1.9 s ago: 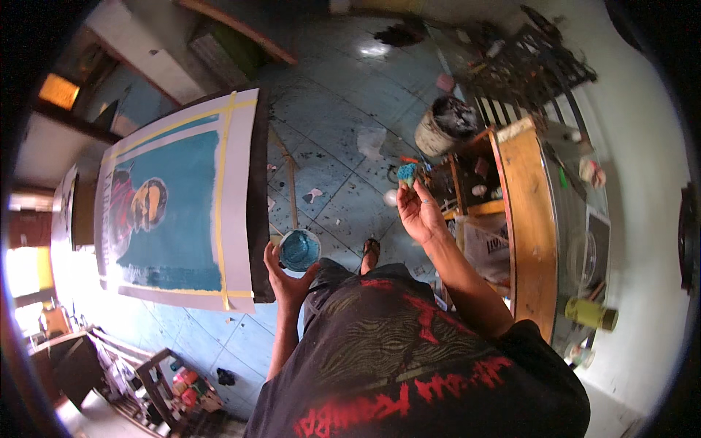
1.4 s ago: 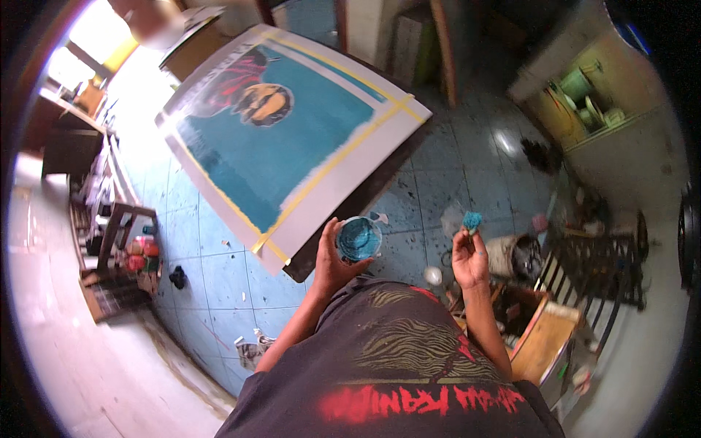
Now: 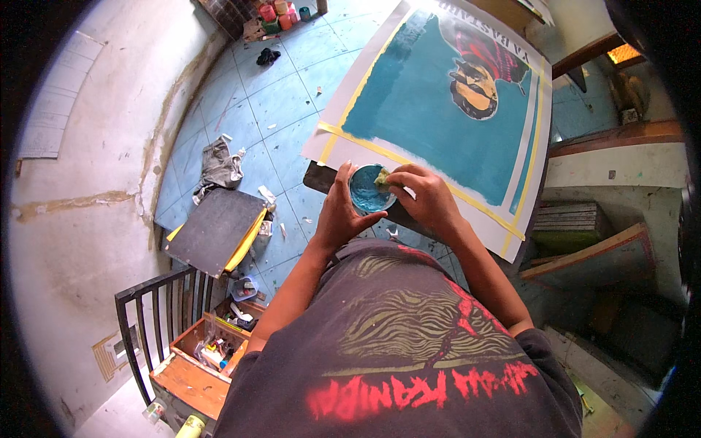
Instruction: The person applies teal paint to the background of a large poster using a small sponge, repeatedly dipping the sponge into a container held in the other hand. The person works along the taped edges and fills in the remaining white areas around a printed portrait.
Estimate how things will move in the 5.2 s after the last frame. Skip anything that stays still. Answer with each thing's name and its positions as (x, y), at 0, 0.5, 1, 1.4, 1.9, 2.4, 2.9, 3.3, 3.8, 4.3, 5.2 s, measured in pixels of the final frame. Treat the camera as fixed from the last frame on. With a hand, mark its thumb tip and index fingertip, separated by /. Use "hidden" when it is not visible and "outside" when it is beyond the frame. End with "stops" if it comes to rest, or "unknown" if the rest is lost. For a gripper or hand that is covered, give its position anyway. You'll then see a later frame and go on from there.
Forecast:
round container of teal paint: (370, 189) (356, 185) (329, 203) (330, 230) (336, 233) (335, 231) (333, 232) stops
small paint-stained sponge: (382, 178) (354, 167) (403, 134) (374, 135) (365, 137) (368, 141) (384, 147) (373, 143) (368, 138) (365, 138) (375, 138)
left hand: (389, 217)/(348, 161) (374, 210)/(340, 157) (347, 225)/(306, 187) (352, 246)/(297, 222) (358, 249)/(302, 226) (356, 247)/(302, 224) (355, 247)/(299, 227) (357, 249)/(299, 230) (355, 253)/(297, 236) stops
right hand: (394, 191)/(390, 180) (365, 177)/(362, 167) (409, 138)/(408, 131) (377, 136)/(378, 137) (371, 142)/(368, 139) (372, 141)/(371, 141) (390, 150)/(388, 148) (378, 145)/(377, 145) (372, 137)/(369, 135) (370, 139)/(368, 138) (382, 141)/(376, 141)

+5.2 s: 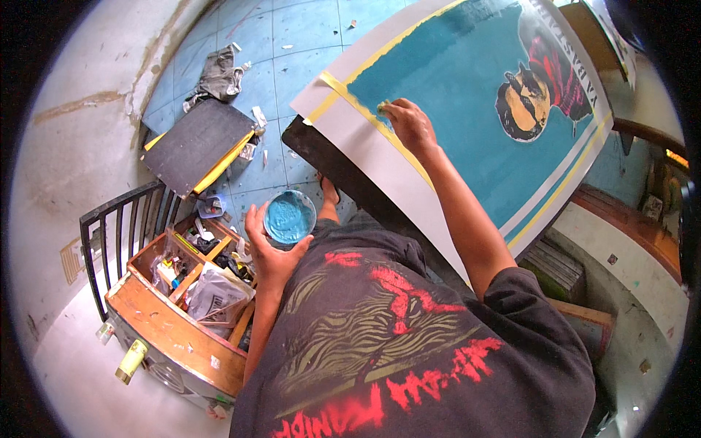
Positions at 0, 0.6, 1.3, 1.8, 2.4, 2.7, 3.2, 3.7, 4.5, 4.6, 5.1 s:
round container of teal paint: (289, 217) (293, 221) (299, 228) (301, 230) (304, 233) (304, 234) (308, 235) (307, 236) (320, 210) (322, 210) (302, 222)
small paint-stained sponge: (383, 108) (394, 123) (393, 127) (402, 127) (405, 133) (401, 132) (404, 135) (416, 154) (328, 208) (336, 205) (425, 145)
left hand: (310, 238)/(252, 206) (314, 242)/(256, 209) (320, 248)/(262, 216) (323, 250)/(263, 218) (324, 251)/(266, 220) (325, 254)/(267, 221) (327, 255)/(271, 223) (326, 254)/(270, 221) (345, 232)/(290, 183) (345, 234)/(291, 183) (321, 241)/(277, 207)
right hand: (389, 115)/(383, 111) (399, 128)/(395, 123) (401, 129)/(394, 128) (406, 135)/(401, 131) (410, 141)/(405, 136) (406, 138)/(399, 133) (412, 142)/(404, 139) (425, 155)/(418, 149) (339, 223)/(336, 209) (349, 217)/(346, 203) (433, 152)/(430, 145)

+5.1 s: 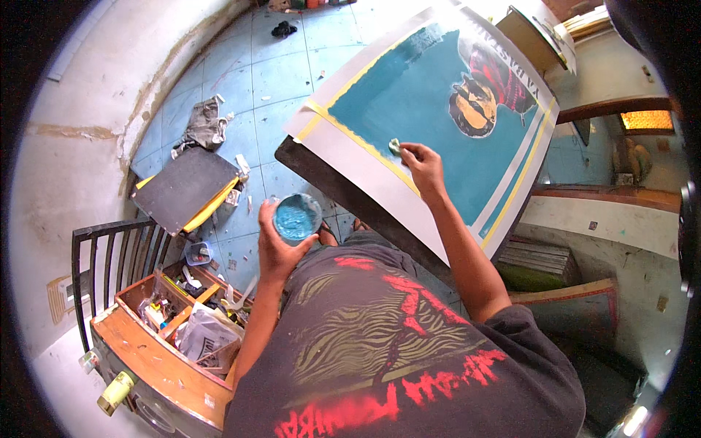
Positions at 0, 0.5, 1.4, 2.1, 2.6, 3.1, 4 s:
round container of teal paint: (297, 218) (295, 252) (303, 257) (308, 258) (311, 258) (315, 258) (313, 267)
small paint-stained sponge: (394, 147) (372, 141) (374, 144) (381, 154) (393, 163) (388, 159) (356, 133)
left hand: (314, 237)/(274, 202) (316, 268)/(261, 245) (324, 271)/(268, 253) (328, 271)/(273, 251) (332, 271)/(276, 251) (336, 272)/(280, 253) (334, 279)/(278, 263)
right hand: (402, 151)/(399, 147) (375, 145)/(372, 143) (380, 147)/(375, 144) (386, 155)/(382, 152) (399, 166)/(393, 162) (393, 158)/(386, 157) (359, 133)/(357, 133)

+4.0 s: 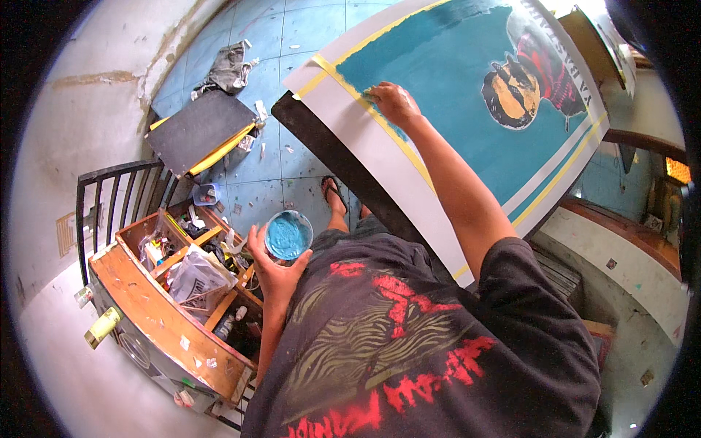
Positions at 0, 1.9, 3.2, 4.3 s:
round container of teal paint: (288, 235) (349, 183) (316, 200) (318, 203)
small paint-stained sponge: (369, 95) (377, 158) (406, 123) (427, 154)
left hand: (308, 252)/(252, 226) (365, 213)/(326, 158) (335, 223)/(285, 179) (336, 225)/(284, 182)
right hand: (372, 96)/(371, 96) (389, 164)/(384, 156) (410, 131)/(406, 127) (430, 165)/(427, 159)

